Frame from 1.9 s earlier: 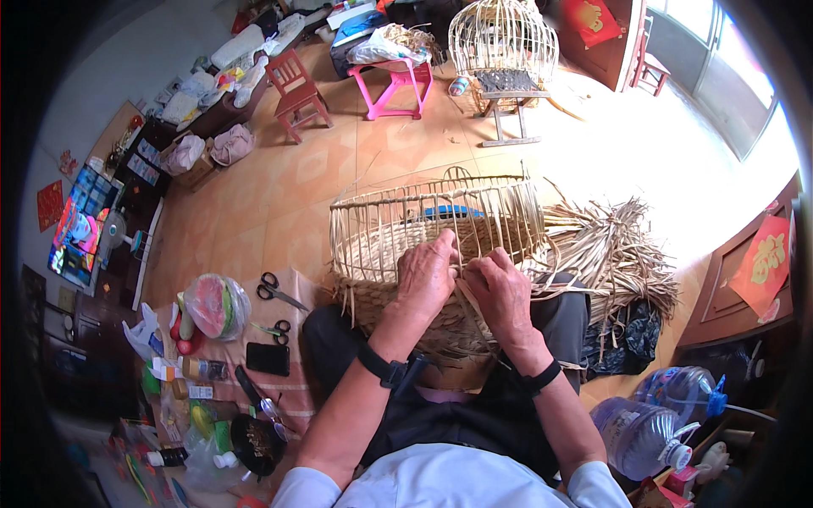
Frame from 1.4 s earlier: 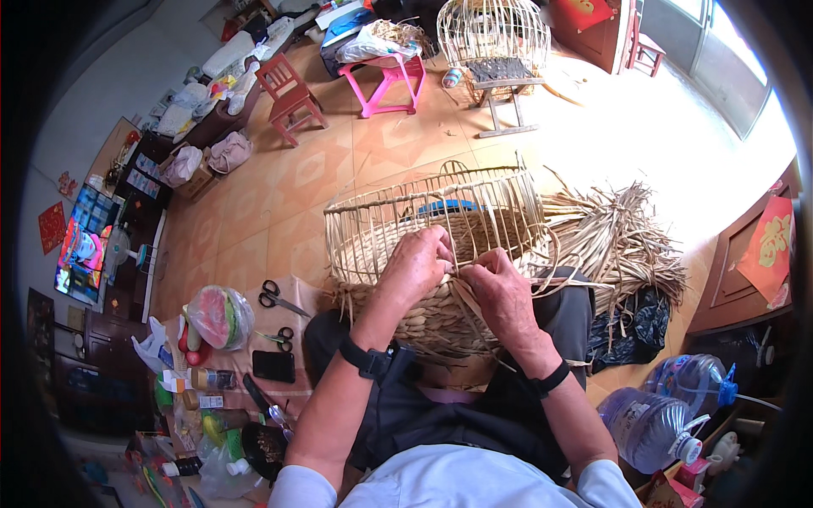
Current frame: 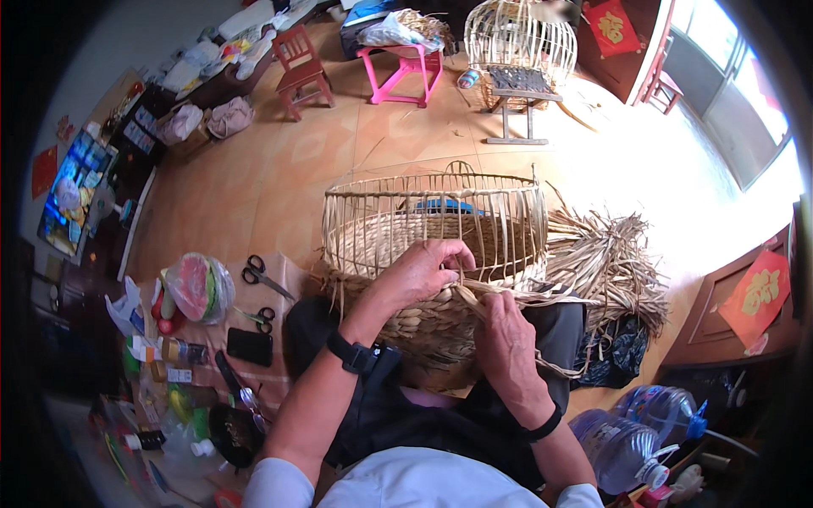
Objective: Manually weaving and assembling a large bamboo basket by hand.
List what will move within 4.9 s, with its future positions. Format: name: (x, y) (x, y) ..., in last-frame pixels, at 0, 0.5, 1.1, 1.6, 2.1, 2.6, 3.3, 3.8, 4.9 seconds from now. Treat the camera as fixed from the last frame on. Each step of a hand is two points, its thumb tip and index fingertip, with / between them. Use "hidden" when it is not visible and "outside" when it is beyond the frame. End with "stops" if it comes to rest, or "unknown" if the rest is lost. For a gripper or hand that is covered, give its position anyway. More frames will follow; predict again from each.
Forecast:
partly woven basket with open ribs: (433, 260) (429, 262) (427, 257) (426, 258) (427, 253) (429, 255) (422, 249) (419, 249) (424, 264)
left hand: (454, 277)/(468, 267) (457, 279)/(472, 269) (475, 288)/(474, 274) (474, 283)/(470, 269) (474, 280)/(468, 265) (487, 270)/(480, 283) (492, 259)/(482, 263) (488, 265)/(484, 268) (331, 251)/(344, 236)
right hand: (483, 321)/(487, 306) (466, 339)/(469, 342) (582, 266)/(556, 267) (480, 272)/(478, 277) (509, 226)/(505, 239) (509, 212)/(503, 221) (515, 239)/(520, 218) (528, 291)/(524, 280) (488, 296)/(471, 322)

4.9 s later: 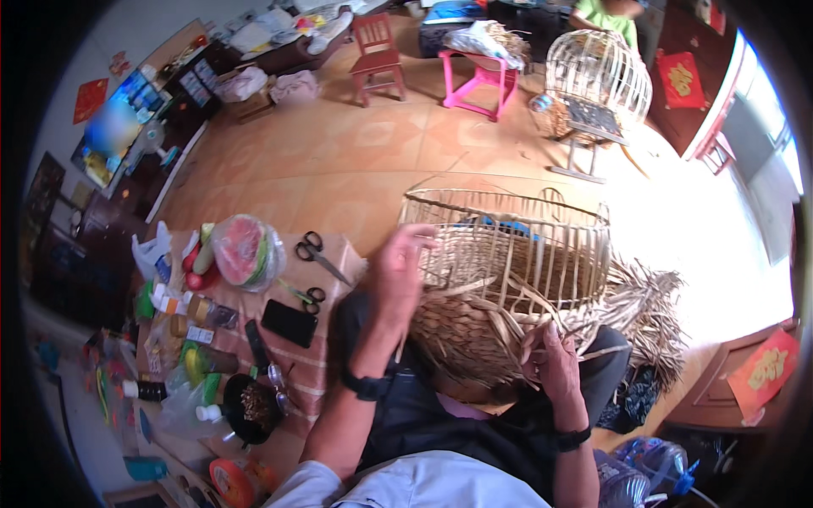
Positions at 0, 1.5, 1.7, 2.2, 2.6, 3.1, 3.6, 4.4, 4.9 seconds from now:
partly woven basket with open ribs: (502, 282) (520, 282) (527, 278) (523, 268) (512, 271) (512, 271) (523, 267) (500, 279) (494, 280)
long dried reed strip: hidden hidden hidden hidden (620, 351) (605, 356) (548, 428) (674, 334) (546, 316)
left hand: (412, 248)/(428, 237) (465, 278)/(469, 272) (466, 273)/(469, 267) (450, 282)/(447, 278) (440, 287)/(431, 281) (442, 288)/(432, 281) (451, 288)/(447, 284) (457, 289)/(474, 273) (497, 298)/(504, 267)
right hand: (551, 323)/(528, 344) (664, 396)/(657, 394) (628, 409)/(621, 410) (582, 398)/(582, 398) (610, 367)/(618, 367) (585, 373)/(586, 378) (529, 433)/(521, 441) (650, 370)/(647, 377) (568, 342)/(571, 339)

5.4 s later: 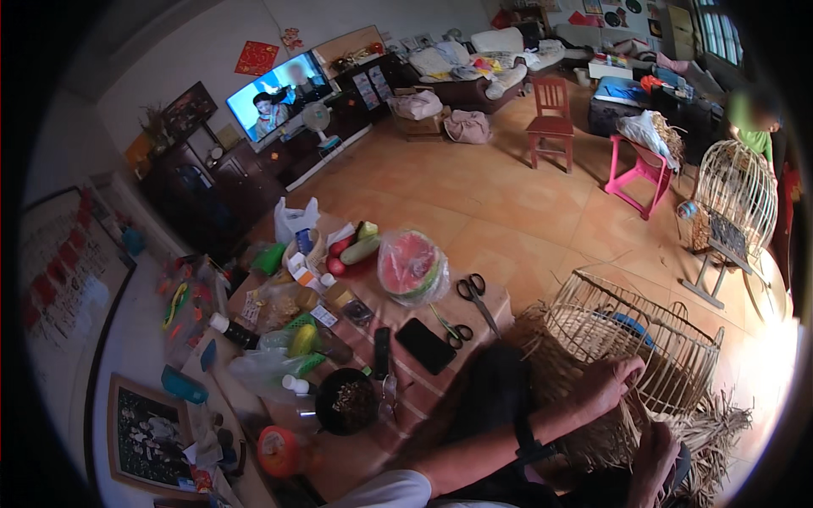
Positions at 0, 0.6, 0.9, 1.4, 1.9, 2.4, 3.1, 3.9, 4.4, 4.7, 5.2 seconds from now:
long dried reed strip: (639, 409) (637, 416) (642, 414) (631, 427) (619, 418) (607, 430) (656, 414) (661, 390) (661, 386) (712, 320) hidden
left hand: (624, 386)/(634, 372) (626, 386)/(625, 384) (621, 390)/(622, 388) (615, 393)/(621, 388) (622, 387)/(627, 379) (617, 394)/(623, 387) (615, 400)/(621, 395) (618, 395)/(622, 391) (627, 397)/(636, 382) (630, 399)/(635, 373) (638, 390)/(639, 381)
right hand: (650, 427)/(650, 436) (646, 435)/(640, 442) (648, 435)/(645, 439) (631, 452)/(634, 457) (610, 438)/(627, 424) (600, 457)/(599, 462) (670, 443)/(654, 434) (633, 402)/(643, 386) (672, 376)/(670, 376) (660, 357)/(659, 360) (661, 365)/(659, 357)

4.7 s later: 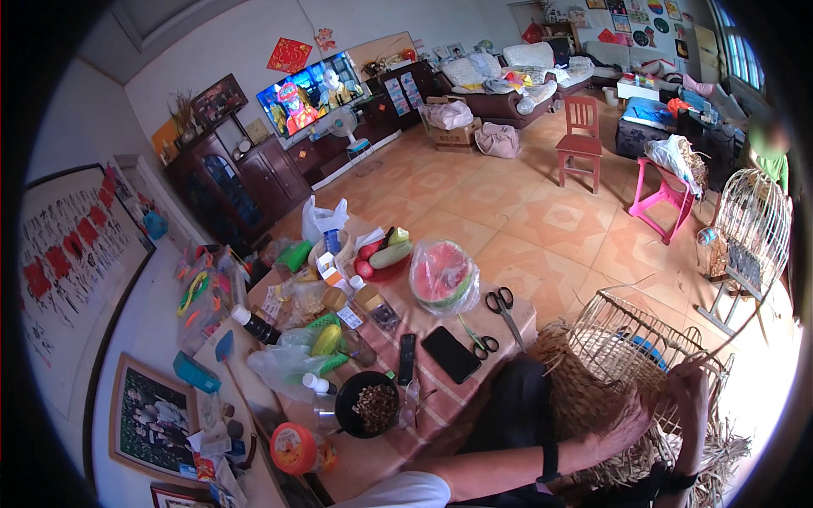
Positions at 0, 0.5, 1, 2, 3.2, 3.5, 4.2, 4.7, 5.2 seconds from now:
left hand: (642, 418)/(648, 393) (650, 409)/(652, 401) (652, 409)/(644, 406) (638, 423)/(636, 415) (649, 417)/(642, 410) stops
right hand: (674, 378)/(672, 381) (673, 387)/(672, 379) (681, 410)/(683, 407) (686, 423)/(678, 429) (710, 485)/(707, 477) outside/(691, 498) (625, 441)/(644, 435) (628, 448)/(647, 434) (661, 444)/(663, 426)

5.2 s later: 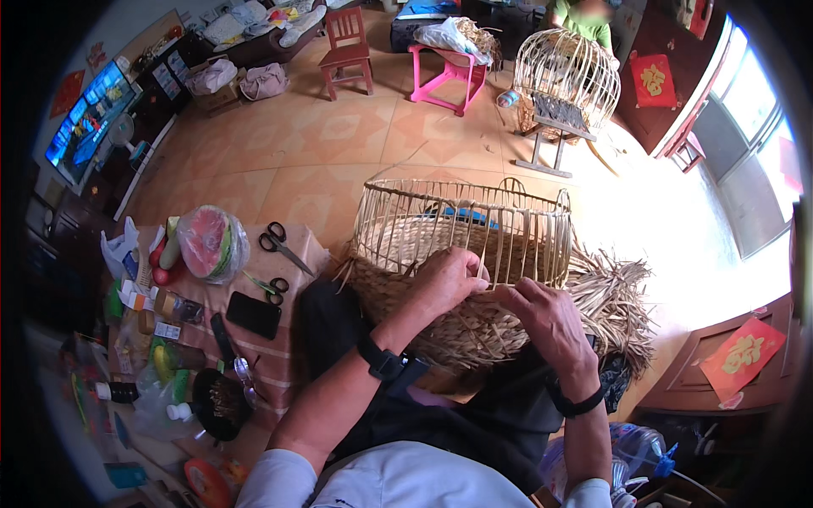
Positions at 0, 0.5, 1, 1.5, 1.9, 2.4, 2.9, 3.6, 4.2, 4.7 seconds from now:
left hand: (484, 285)/(481, 279) (481, 288)/(481, 280) (487, 301)/(478, 281) (490, 300)/(485, 281) (496, 287)/(492, 276) (501, 279)/(494, 276) (505, 271)/(498, 278) (499, 274)/(491, 274) stops
right hand: (518, 310)/(506, 292) (528, 309)/(523, 299) (522, 279)/(522, 267) (517, 275)/(516, 297) (521, 267)/(526, 274) (516, 259)/(516, 258) (518, 250)/(521, 250) (511, 255)/(516, 253) (513, 266)/(521, 242) (516, 262)/(524, 253)

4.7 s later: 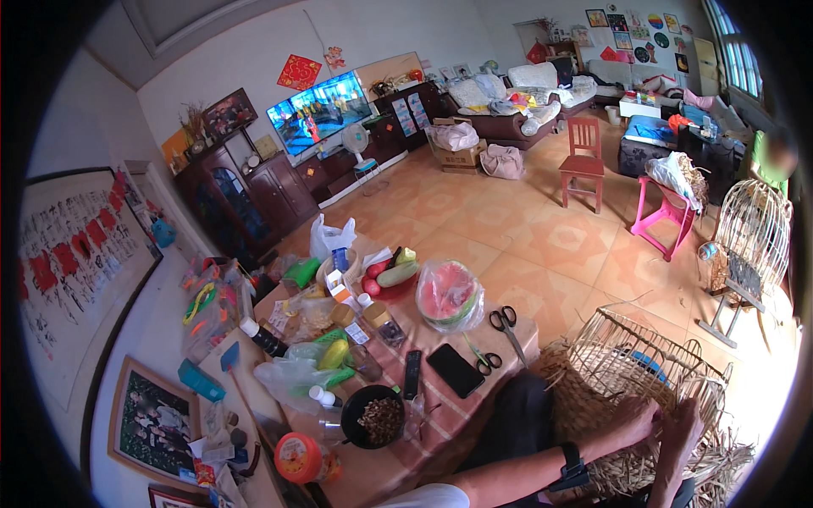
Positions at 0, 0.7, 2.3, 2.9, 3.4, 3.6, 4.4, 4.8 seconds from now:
left hand: (656, 420)/(651, 419) (655, 426)/(649, 422) (650, 427)/(647, 415) (630, 413)/(646, 406) (635, 425)/(650, 422) (635, 438)/(653, 427) (644, 429)/(650, 426) (647, 424)/(659, 417)
right hand: (673, 416)/(682, 410) (667, 425)/(677, 426) (658, 463)/(655, 461) outside unknown

